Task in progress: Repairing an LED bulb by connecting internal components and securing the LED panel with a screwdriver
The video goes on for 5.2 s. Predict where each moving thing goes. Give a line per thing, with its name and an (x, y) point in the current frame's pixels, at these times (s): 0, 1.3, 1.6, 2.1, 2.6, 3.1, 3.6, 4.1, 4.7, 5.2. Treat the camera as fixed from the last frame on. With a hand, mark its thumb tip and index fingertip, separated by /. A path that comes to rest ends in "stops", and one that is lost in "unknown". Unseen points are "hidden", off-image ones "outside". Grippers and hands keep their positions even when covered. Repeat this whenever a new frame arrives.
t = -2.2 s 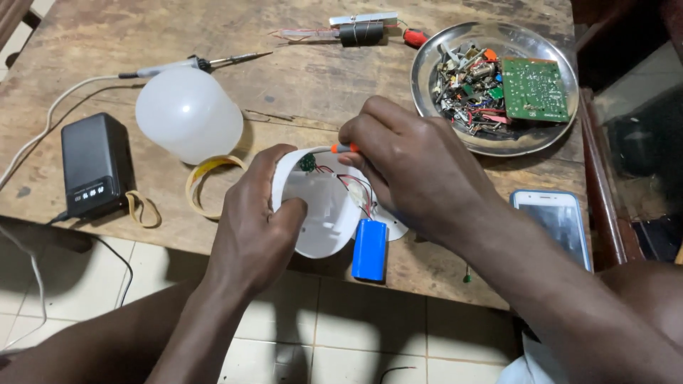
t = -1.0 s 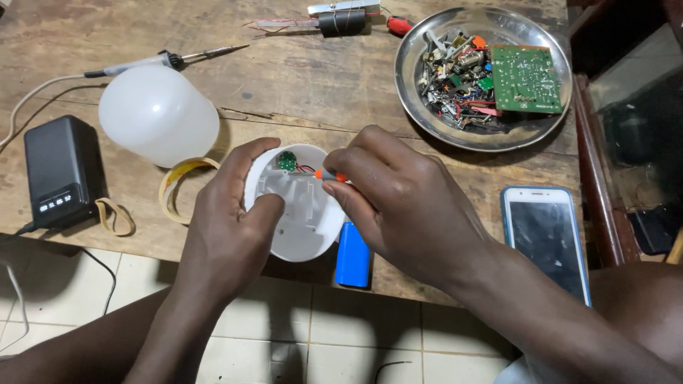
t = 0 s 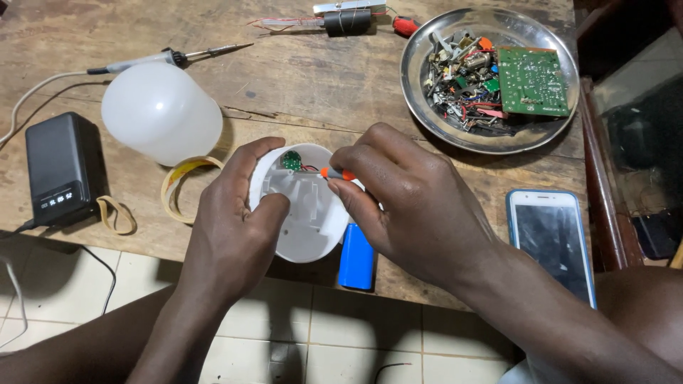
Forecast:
orange and grey screwdriver: (337, 173) (359, 172) (354, 172) (336, 170) (334, 173) (328, 174) (344, 178) (430, 144) (422, 163) (427, 163)
left hand: (271, 197)/(285, 146) (273, 200)/(288, 148) (275, 201)/(289, 152) (272, 203)/(286, 153) (274, 205)/(287, 152) (271, 207)/(285, 152) (272, 210)/(277, 149) (290, 159)/(283, 158) (284, 171)/(282, 163) (286, 174)/(284, 160)
right hand: (333, 183)/(337, 170) (318, 169)/(334, 146) (320, 174)/(341, 167) (318, 190)/(326, 147) (330, 180)/(343, 168) (322, 181)/(344, 175) (333, 187)/(349, 178) (425, 149)/(420, 134) (423, 174)/(424, 159) (428, 174)/(428, 154)

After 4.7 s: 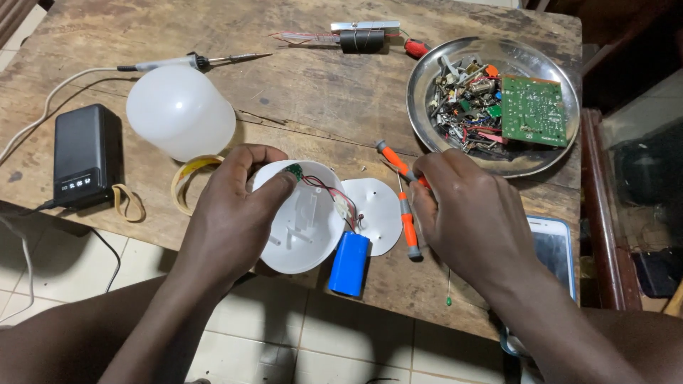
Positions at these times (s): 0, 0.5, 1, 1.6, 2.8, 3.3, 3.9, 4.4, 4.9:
white bulb housing: (299, 217) (299, 217) (299, 219) (302, 218) (303, 218) (299, 221) (298, 225) (290, 205) (287, 215)
blue battery pack: (349, 263) (349, 263) (349, 263) (349, 263) (349, 263) (349, 263) (351, 262) (311, 228) (299, 224)
orange and grey screwdriver: (417, 179) (423, 180) (423, 185) (419, 189) (414, 197) (407, 205) stops
left hand: (285, 175)/(285, 167) (287, 178)/(287, 165) (289, 179)/(285, 165) (292, 179)/(292, 165) (292, 183)/(299, 157) (296, 182)/(289, 155) (285, 184)/(287, 162) (266, 212)/(267, 144) (258, 229)/(267, 156)
right hand: (419, 189)/(421, 175) (424, 190)/(425, 171) (425, 194)/(427, 178) (418, 197)/(431, 186) (398, 198)/(403, 183) (335, 317)/(352, 244) (339, 311)/(336, 242) (303, 262)/(310, 212) (286, 258)/(302, 207)

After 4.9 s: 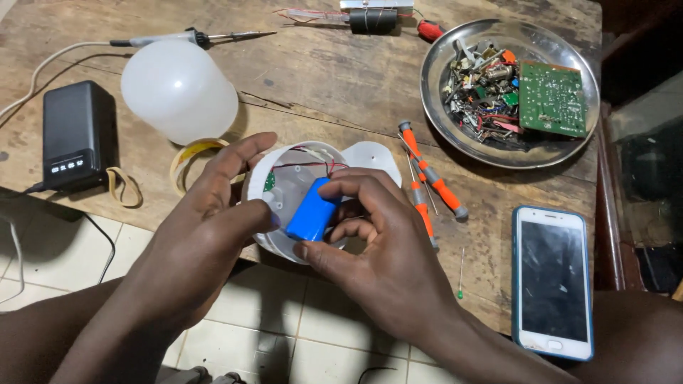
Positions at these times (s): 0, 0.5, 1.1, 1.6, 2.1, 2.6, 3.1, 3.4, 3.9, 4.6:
white bulb housing: (299, 202) (304, 193) (312, 192) (313, 195) (310, 193) (304, 201) (308, 207) (302, 205) (305, 197) (306, 207)
blue battery pack: (313, 211) (311, 196) (317, 194) (314, 193) (306, 192) (297, 198) (301, 203) (294, 202) (304, 197) (310, 204)
round LED panel: (370, 162) (370, 162) (370, 162) (370, 162) (370, 162) (370, 162) (370, 162) (370, 162) (378, 166) (347, 176)
left hand: (269, 216)/(276, 139) (270, 219)/(285, 137) (278, 222)/(292, 140) (278, 219)/(298, 143) (272, 212)/(292, 140) (265, 205)/(286, 143) (266, 201)/(286, 142) (261, 207)/(288, 140) (246, 201)/(287, 134) (272, 152)/(285, 144)
right hand: (299, 247)/(316, 193) (303, 236)/(321, 179) (310, 230)/(319, 186) (308, 229)/(321, 189) (305, 223)/(313, 187) (303, 233)/(303, 200) (326, 179)/(325, 153) (337, 186)/(346, 155) (388, 244)/(388, 68) (343, 250)/(355, 107)

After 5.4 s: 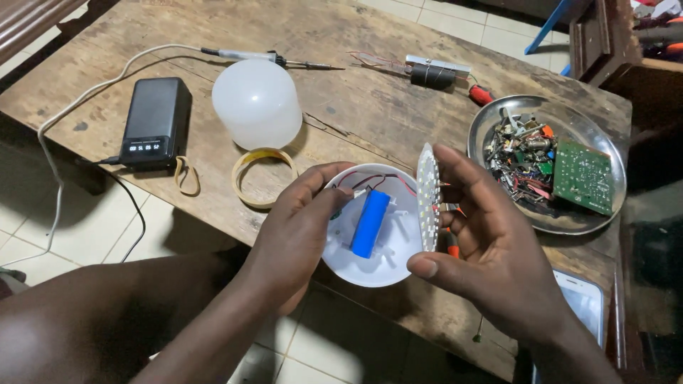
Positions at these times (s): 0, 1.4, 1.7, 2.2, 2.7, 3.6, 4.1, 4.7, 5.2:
white bulb housing: (371, 225) (371, 217) (376, 219) (382, 230) (385, 228) (386, 228) (390, 229) (390, 228) (384, 220)
blue battery pack: (369, 224) (370, 218) (357, 242) hidden hidden hidden hidden hidden hidden
round LED panel: (428, 203) (414, 203) (394, 215) (385, 229) (388, 227) (388, 226) (391, 227) (392, 225) (387, 218)
left hand: (349, 187)/(363, 169) (352, 193)/(359, 161) (340, 191)/(366, 164) (343, 193)/(374, 166) (358, 222)/(380, 170) (366, 222)/(379, 169) (368, 221)/(380, 169) (376, 216)/(379, 166) (370, 210)/(368, 163)
right hand: (415, 261)/(436, 151) (394, 262)/(436, 153) (384, 276)/(419, 160) (380, 298)/(394, 186) (387, 279)/(391, 186) (391, 262)/(403, 181) (400, 240)/(418, 178) (405, 238)/(410, 189) (438, 217)/(433, 189)

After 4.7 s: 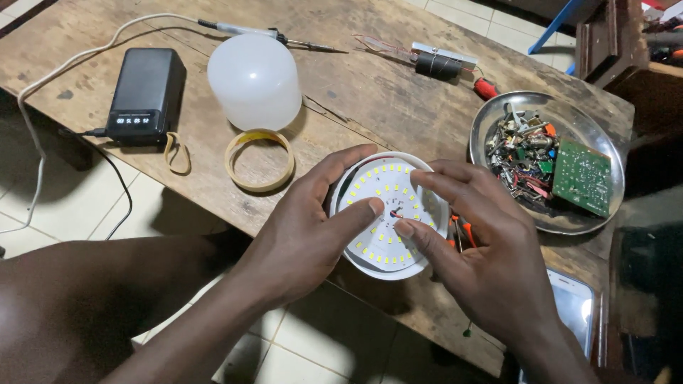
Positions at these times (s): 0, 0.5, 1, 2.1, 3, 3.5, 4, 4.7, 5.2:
left hand: (376, 204)/(381, 153) (370, 197)/(369, 149) stops
right hand: (404, 228)/(413, 178) (439, 208)/(435, 179) (418, 239)/(440, 160) (413, 270)/(427, 196) (413, 265)/(428, 188) stops

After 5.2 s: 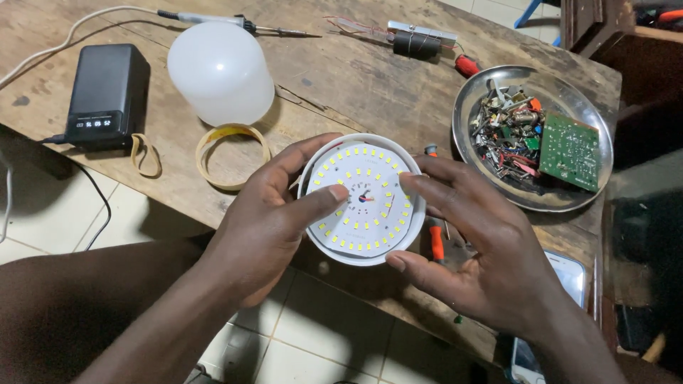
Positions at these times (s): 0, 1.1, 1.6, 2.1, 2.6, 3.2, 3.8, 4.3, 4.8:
white bulb housing: (362, 199) (249, 121) (290, 139) (319, 157) (350, 182) (361, 200) (386, 221) (468, 230) (430, 228)
round LED panel: (362, 198) (251, 118) (292, 138) (320, 156) (350, 179) (364, 198) (391, 218) (475, 232) (430, 225)
tiny metal screw: hidden hidden hidden hidden (421, 158) (401, 182) hidden hidden hidden
left hand: (345, 189)/(344, 139) (226, 120)/(222, 78) (266, 136)/(262, 87) (293, 148)/(289, 98) (328, 172)/(325, 123) (342, 191)/(338, 136) (367, 214)/(357, 155) (449, 240)/(424, 181) (417, 220)/(399, 169)
right hand: (395, 258)/(405, 177) (397, 171)/(395, 160) (405, 171)/(403, 181) (412, 171)/(416, 176) (428, 163)/(431, 164) (410, 183)/(407, 179) (425, 193)/(426, 183) (491, 248)/(469, 185) (530, 167)/(527, 148)

